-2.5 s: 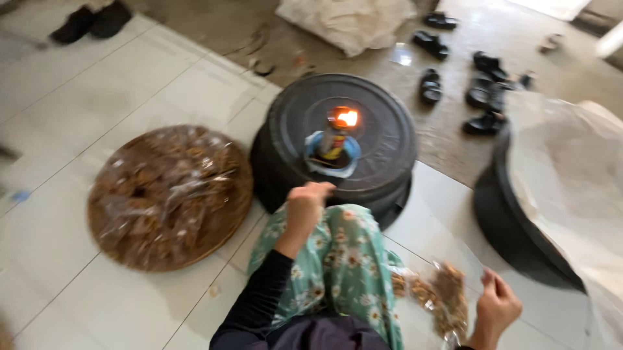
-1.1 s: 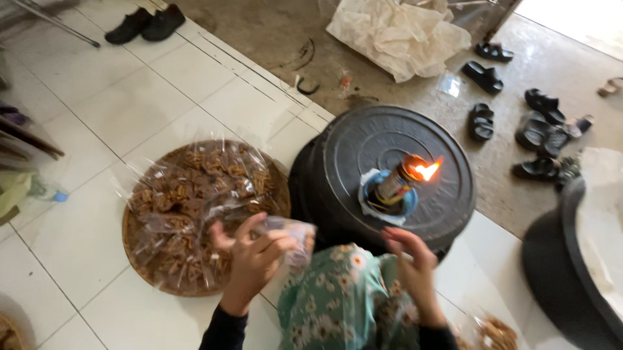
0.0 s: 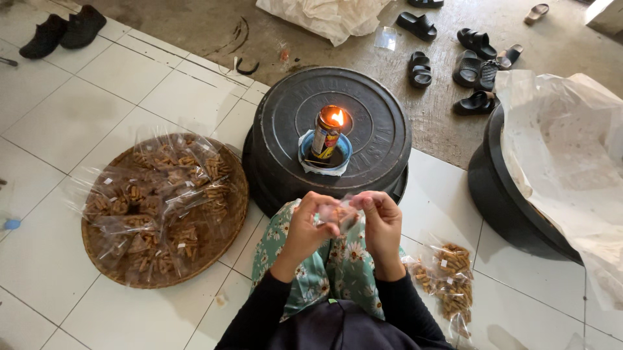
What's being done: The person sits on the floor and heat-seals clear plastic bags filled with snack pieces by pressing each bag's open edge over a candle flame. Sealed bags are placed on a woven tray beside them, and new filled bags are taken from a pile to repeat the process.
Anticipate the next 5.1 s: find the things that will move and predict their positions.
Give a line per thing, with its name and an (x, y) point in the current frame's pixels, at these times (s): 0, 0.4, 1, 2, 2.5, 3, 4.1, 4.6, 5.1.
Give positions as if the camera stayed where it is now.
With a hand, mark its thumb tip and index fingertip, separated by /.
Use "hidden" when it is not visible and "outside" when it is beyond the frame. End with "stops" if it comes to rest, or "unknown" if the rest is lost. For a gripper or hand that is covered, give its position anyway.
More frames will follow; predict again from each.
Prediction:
clear plastic bag of snack sticks: (338, 213) (344, 214) (347, 207) (335, 199) (338, 203) (340, 205) (338, 208) stops
left hand: (341, 227)/(332, 205) (336, 217)/(326, 200) (336, 203)/(326, 195) (317, 182)/(325, 176) (318, 193)/(323, 177) (338, 193)/(339, 171) (324, 193)/(327, 192) (318, 195)/(322, 195) (320, 199)/(320, 198)
right hand: (366, 200)/(361, 199) (383, 190)/(377, 187) (378, 187)/(372, 186) (367, 183)/(365, 171) (359, 197)/(361, 180) (359, 191)/(360, 189) (360, 189)/(353, 189) (347, 192)/(346, 186) (354, 196)/(354, 193)

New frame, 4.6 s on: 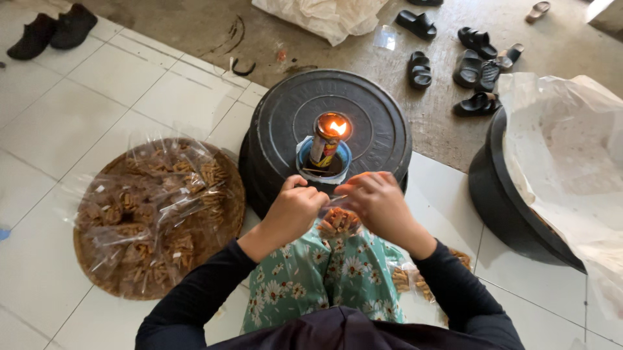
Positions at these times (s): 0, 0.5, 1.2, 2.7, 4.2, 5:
clear plastic bag of snack sticks: (339, 219) (339, 223) (343, 219) (344, 177) (347, 172) (351, 164)
left hand: (317, 205)/(321, 205) (318, 209)/(318, 209) (326, 197)/(318, 199) (328, 149)/(328, 155) (328, 147)/(327, 150) (328, 147)/(327, 149)
right hand: (346, 203)/(345, 197) (353, 206)/(354, 203) (371, 189)/(369, 194) (347, 143)/(343, 145) (353, 137)/(348, 139) (359, 132)/(356, 134)

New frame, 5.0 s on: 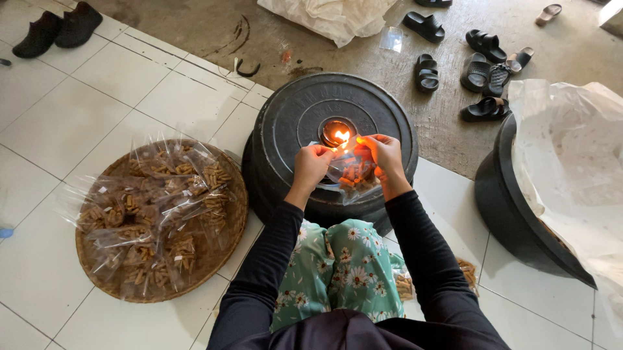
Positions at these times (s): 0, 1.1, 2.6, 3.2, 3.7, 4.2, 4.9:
clear plastic bag of snack sticks: (355, 169) (360, 163) (369, 163) (374, 163) (378, 163) (376, 161) (358, 164)
left hand: (332, 152)/(331, 154) (334, 149)/(332, 153) (340, 148)/(339, 151) (344, 146)/(345, 150) (349, 145)/(349, 154) (346, 145)/(347, 153) (328, 151)/(328, 153)
right hand: (364, 137)/(361, 139) (372, 132)/(371, 135) (382, 129)/(381, 131) (389, 128)/(388, 131) (392, 126)/(391, 129) (390, 125)/(389, 128) (372, 129)/(372, 133)

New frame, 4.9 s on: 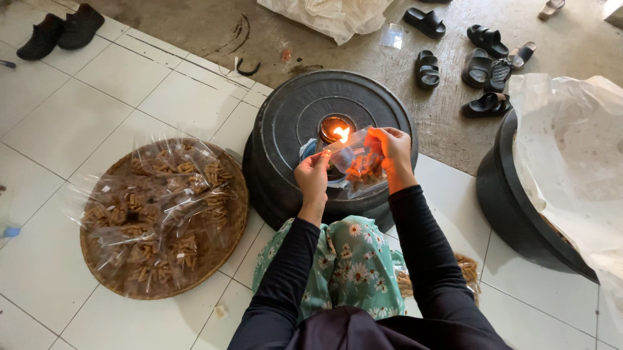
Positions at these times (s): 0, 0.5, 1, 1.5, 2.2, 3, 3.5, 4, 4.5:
clear plastic bag of snack sticks: (358, 161) (344, 167) (333, 192) (354, 214) (396, 257) hidden hidden hidden hidden
clear plastic bag of snack sticks: hidden hidden hidden hidden hidden hidden (195, 217) (205, 208) (338, 219)
left hand: (328, 148)/(328, 151) (312, 157)/(313, 159) (302, 180)/(298, 177) (345, 201)/(342, 192) (403, 233)/(407, 224) (193, 207)/(169, 228) (219, 203)/(194, 211) (195, 205)/(193, 207) (316, 193)/(322, 186)
right hand: (372, 126)/(371, 130) (358, 132)/(355, 134) (359, 164)/(354, 164) (377, 194)/(375, 192) (412, 236)/(412, 234) (452, 251)/(458, 251) (453, 247)/(460, 247) (428, 227)/(439, 221) (362, 199)/(353, 191)

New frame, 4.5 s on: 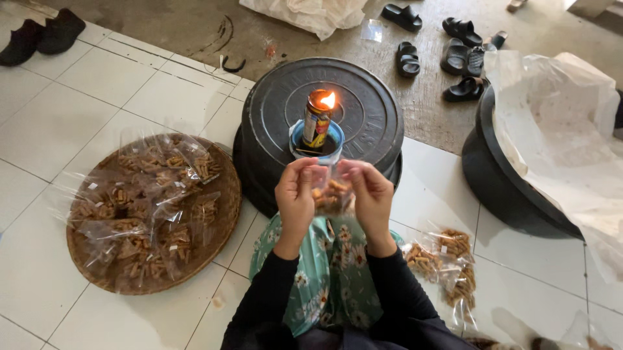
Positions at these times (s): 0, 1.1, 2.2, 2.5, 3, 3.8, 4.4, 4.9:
clear plastic bag of snack sticks: (331, 191) (332, 191) (338, 193) (331, 188) (327, 186) (330, 190) (332, 190) (323, 181)
left hand: (307, 167)/(313, 161) (305, 171)/(313, 169) (344, 181)/(341, 179) (337, 166)/(335, 163) (317, 164)/(315, 164) (319, 170)/(317, 172) (333, 178)/(332, 164) (326, 149)/(324, 150)
right hand: (353, 168)/(344, 162) (357, 185)/(355, 173) (355, 184)/(352, 174) (350, 162)/(347, 159) (347, 162)/(347, 158) (352, 166)/(355, 165) (357, 171)/(355, 169) (345, 152)/(337, 150)

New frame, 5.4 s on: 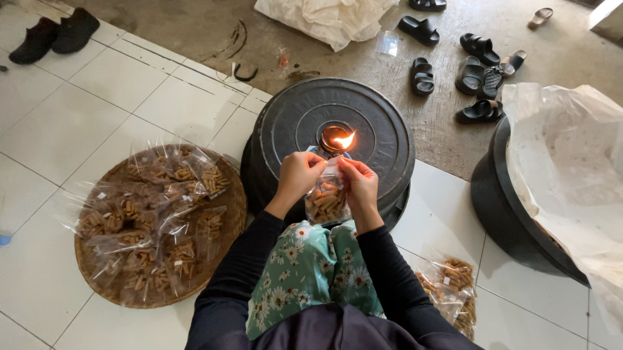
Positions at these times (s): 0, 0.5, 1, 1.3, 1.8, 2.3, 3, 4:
clear plastic bag of snack sticks: (327, 196) (332, 188) (335, 186) (335, 186) (337, 185) (342, 183) (348, 181) (355, 175)
right hand: (344, 161)/(341, 158) (349, 152)/(347, 151) (352, 150)/(350, 149) (351, 151)/(349, 149) (352, 150)/(351, 149) (357, 145)/(357, 145) (364, 142)/(363, 143) (373, 140)/(373, 139)

